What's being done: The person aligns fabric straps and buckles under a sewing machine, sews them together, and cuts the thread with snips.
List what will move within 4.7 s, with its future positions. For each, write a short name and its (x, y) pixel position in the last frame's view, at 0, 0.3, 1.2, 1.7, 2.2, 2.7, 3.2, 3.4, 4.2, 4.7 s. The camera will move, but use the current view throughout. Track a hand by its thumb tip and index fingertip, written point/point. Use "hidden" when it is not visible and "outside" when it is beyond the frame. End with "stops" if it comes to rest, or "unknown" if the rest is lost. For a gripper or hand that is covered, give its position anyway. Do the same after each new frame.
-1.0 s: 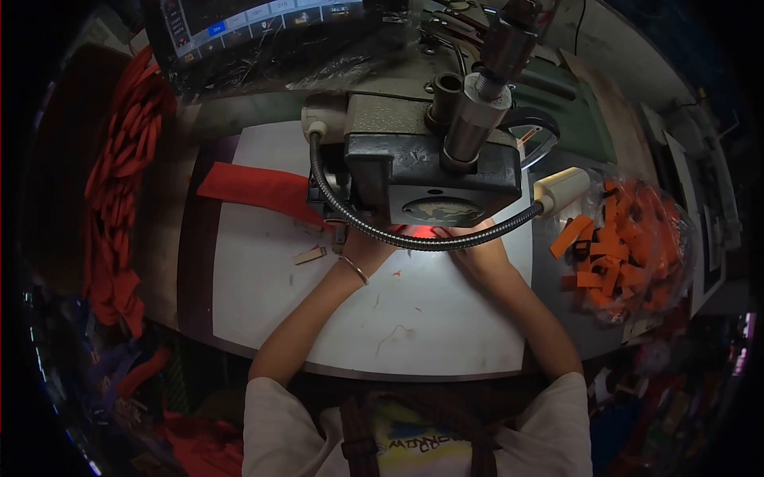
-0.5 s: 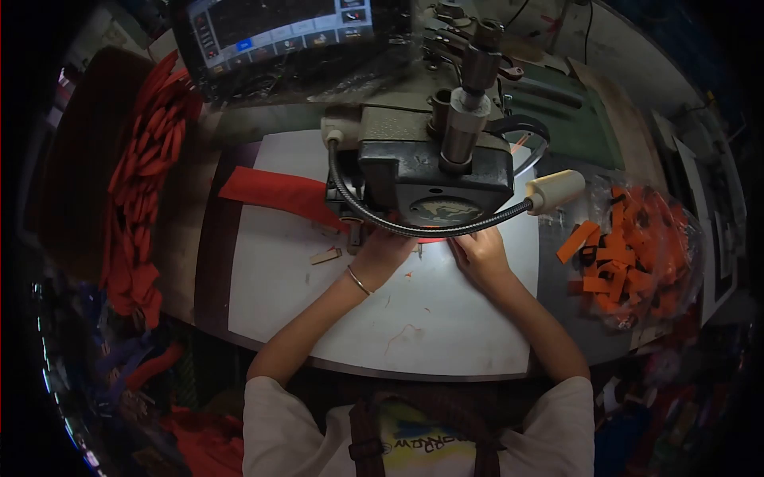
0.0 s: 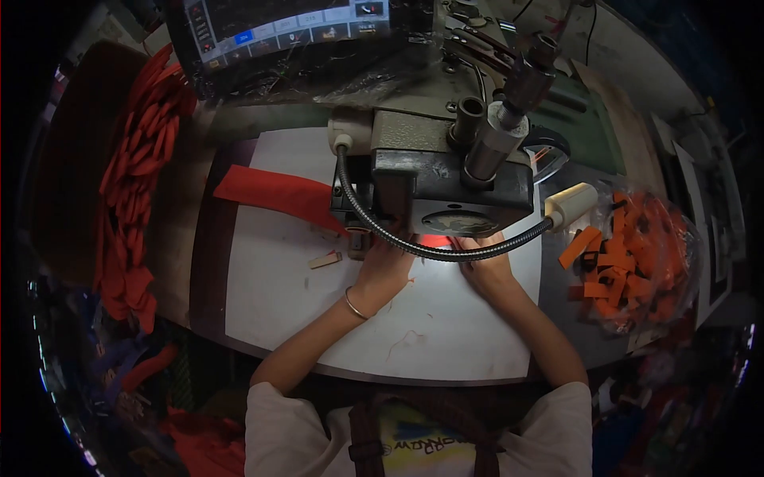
left hand: (411, 256)/(418, 237) (408, 256)/(417, 233) (403, 257)/(416, 235) (399, 249)/(421, 226) (410, 234)/(416, 223) (399, 249)/(425, 227) (396, 255)/(421, 231) (397, 255)/(422, 230) (401, 258)/(428, 232) (401, 250)/(425, 222)
right hand: (457, 241)/(456, 236) (457, 239)/(456, 230) (457, 244)/(457, 238) (458, 237)/(457, 234) (454, 235)/(452, 224) (456, 237)/(458, 229) (457, 239)/(460, 231) (457, 239)/(460, 231) (458, 241)/(459, 232) (459, 232)/(460, 221)

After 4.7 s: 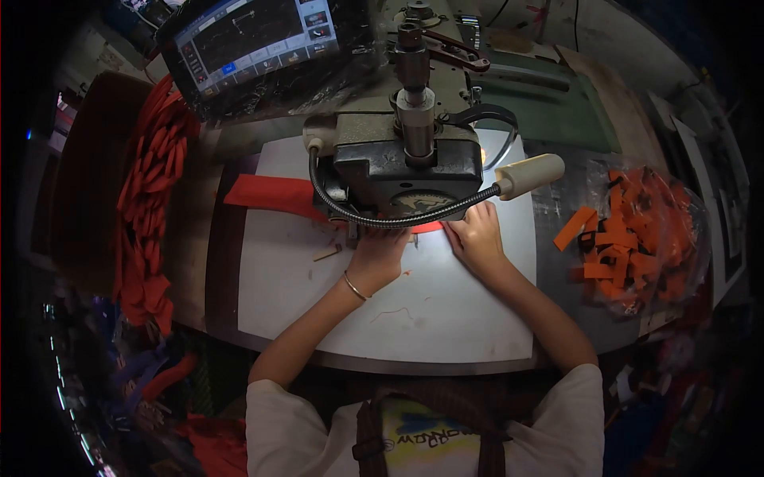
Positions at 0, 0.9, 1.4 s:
left hand: (395, 243)/(415, 215) (401, 253)/(420, 222) (400, 261)/(416, 227)
right hand: (447, 221)/(447, 210) (452, 229)/(452, 220) (449, 232)/(448, 227)

